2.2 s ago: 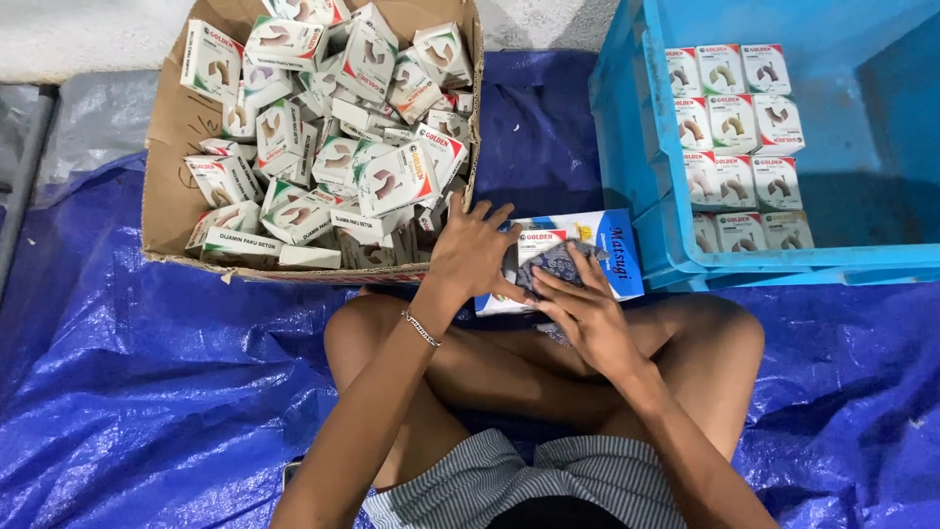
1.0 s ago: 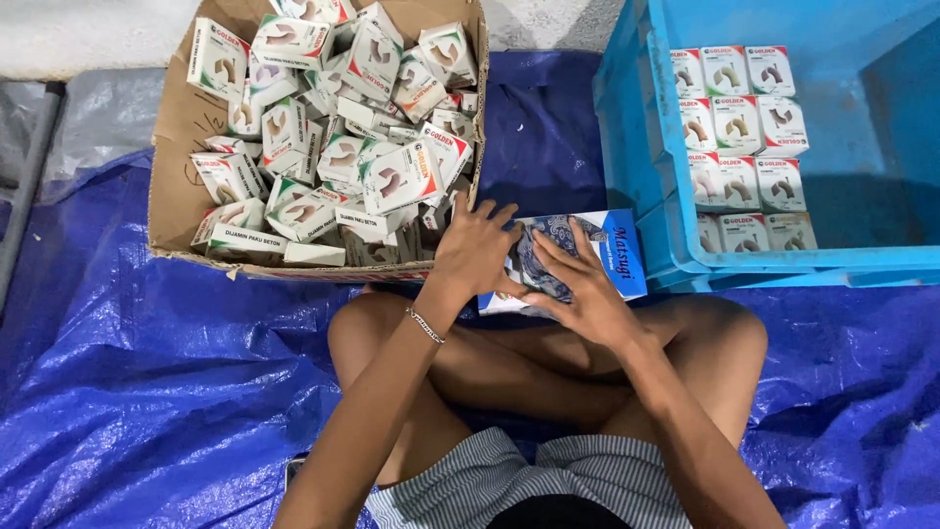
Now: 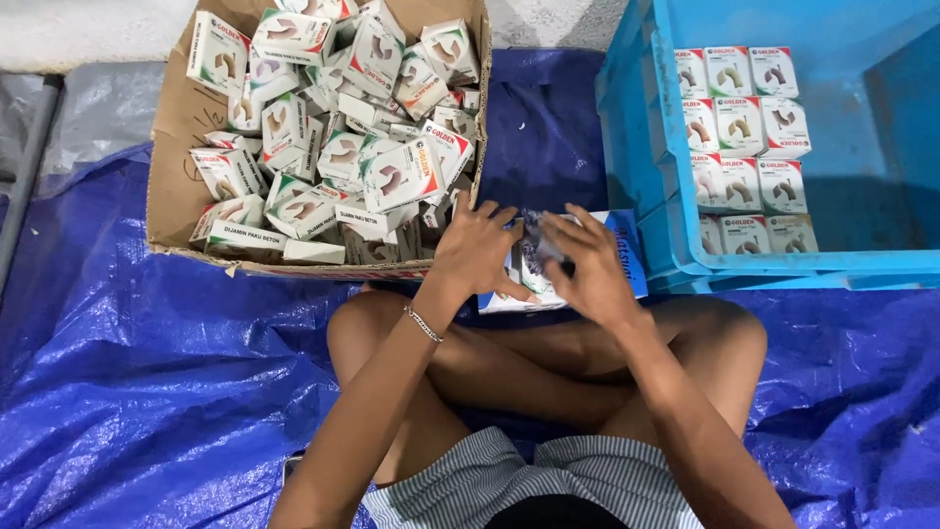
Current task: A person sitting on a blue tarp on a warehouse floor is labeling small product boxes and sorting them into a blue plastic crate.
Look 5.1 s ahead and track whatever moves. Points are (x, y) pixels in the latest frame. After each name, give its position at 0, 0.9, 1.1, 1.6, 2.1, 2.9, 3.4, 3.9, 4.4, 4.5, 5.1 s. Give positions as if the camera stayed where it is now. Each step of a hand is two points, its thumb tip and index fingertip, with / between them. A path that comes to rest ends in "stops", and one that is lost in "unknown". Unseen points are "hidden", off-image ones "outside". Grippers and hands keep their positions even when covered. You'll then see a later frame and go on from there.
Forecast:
blue-grey patterned cloth: (539, 247) (545, 275) (572, 258) (575, 294) (571, 259) (581, 254) (567, 303) (563, 283) (583, 274) (590, 261) (591, 288)
left hand: (534, 296)/(522, 231) (531, 298)/(525, 228) (534, 297)/(525, 229) (538, 301)/(523, 230) (539, 300)/(518, 231) (543, 296)/(529, 222) (543, 294)/(510, 240) (542, 290)/(511, 239) (563, 290)/(512, 263) (554, 295)/(512, 259) (550, 303)/(531, 236)
right hand: (547, 258)/(539, 231) (537, 299)/(542, 296) (564, 268)/(572, 261) (568, 284)/(581, 307) (561, 246)/(572, 265) (567, 238)/(577, 248) (563, 287)/(566, 291) (560, 261)/(562, 273) (574, 261)/(580, 250) (580, 243)/(583, 234) (577, 294)/(582, 282)

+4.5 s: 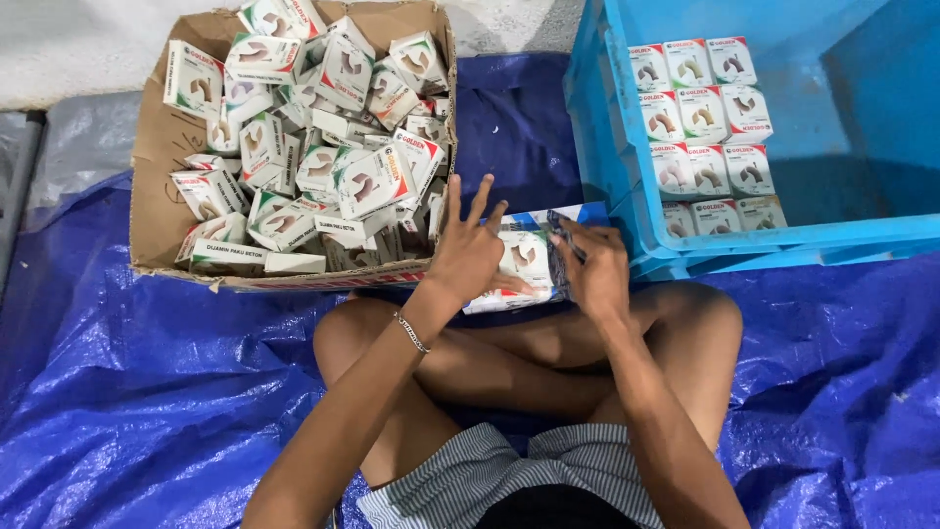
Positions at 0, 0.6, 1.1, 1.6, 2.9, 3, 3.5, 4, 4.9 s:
blue-grey patterned cloth: (564, 254) (565, 279) (555, 256) (568, 263) (561, 279) (571, 281) (563, 240) (543, 266) (526, 248)
left hand: (531, 289)/(490, 257) (530, 297)/(508, 234) (534, 296)/(508, 232) (534, 269)/(492, 227) (540, 278)/(506, 227) (543, 281)/(508, 227) (528, 284)/(496, 243) stops
right hand: (553, 237)/(556, 229) (552, 286)/(557, 274) (542, 239)/(544, 248) (564, 250)/(567, 254) (550, 280)/(553, 255) (568, 287)/(571, 259) (562, 242)/(557, 226) (538, 280)/(536, 265) (520, 256)/(517, 248)

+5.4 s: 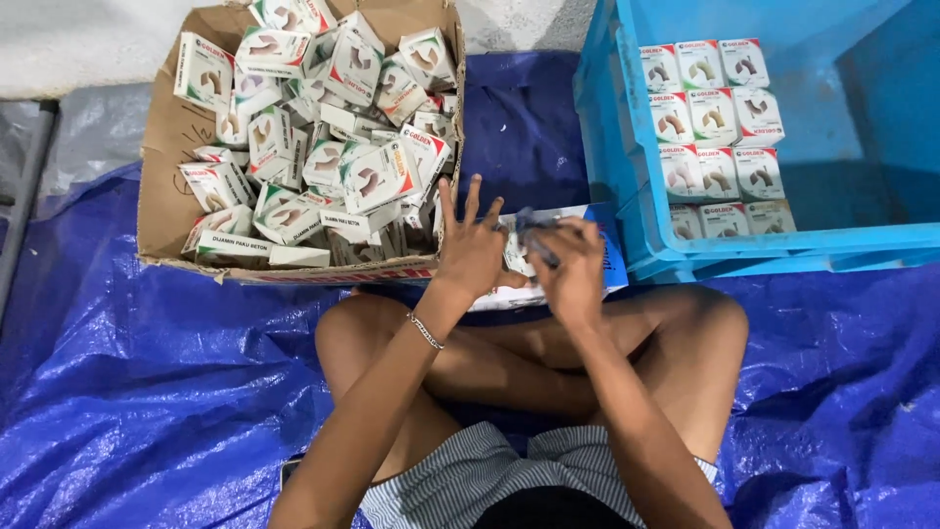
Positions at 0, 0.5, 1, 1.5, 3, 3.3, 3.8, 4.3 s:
blue-grey patterned cloth: (536, 240) (582, 258) (577, 239) (570, 234) (539, 233) (554, 248) (547, 260) (536, 264)
small white Golden product box: (526, 250) (542, 244) (540, 233) (537, 249) (530, 251) (537, 246) stops
left hand: (529, 281)/(502, 237) (533, 277)/(533, 233) (523, 233)/(522, 228) (537, 284)/(511, 231) (534, 289)/(520, 212) (531, 288)/(520, 217) stops
right hand: (531, 249)/(529, 239) (581, 252)/(581, 249) (577, 233)/(576, 234) (562, 226)/(566, 223) (529, 234)/(527, 228) (548, 262)/(553, 250) (547, 269)/(542, 266) (527, 275)/(532, 266)

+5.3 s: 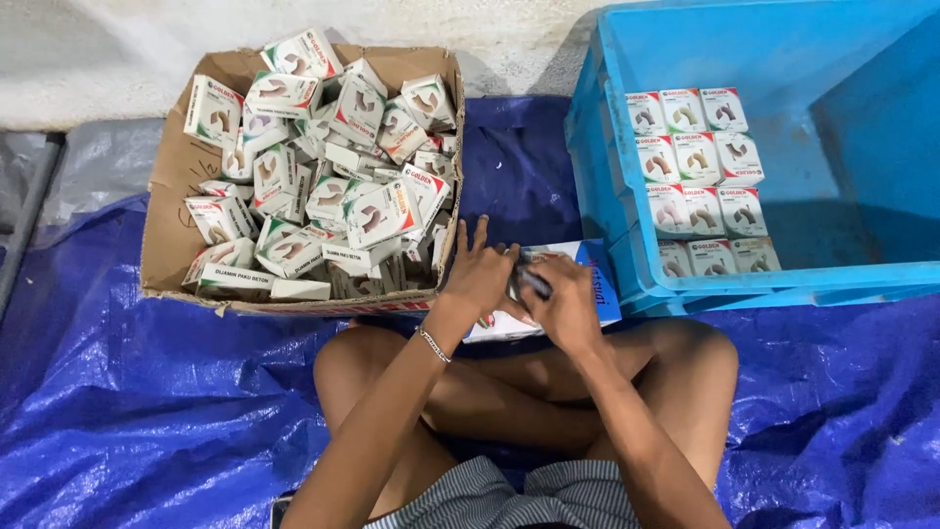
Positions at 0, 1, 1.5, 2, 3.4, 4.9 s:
blue-grey patterned cloth: (530, 279) (544, 261) (554, 268) (557, 282) (564, 260) (534, 271)
small white Golden product box: (533, 284) (532, 282) (533, 283) (533, 282) (530, 283) (501, 281)
left hand: (523, 319)/(516, 251) (530, 323)/(514, 250) (530, 324)/(515, 250) (526, 324)/(515, 251) (525, 322)/(514, 253) (491, 320)/(475, 249)
right hand: (518, 285)/(521, 276) (533, 265)/(538, 260) (551, 274)/(554, 264) (551, 296)/(558, 279) (551, 252)/(564, 257) (523, 293)/(527, 238)

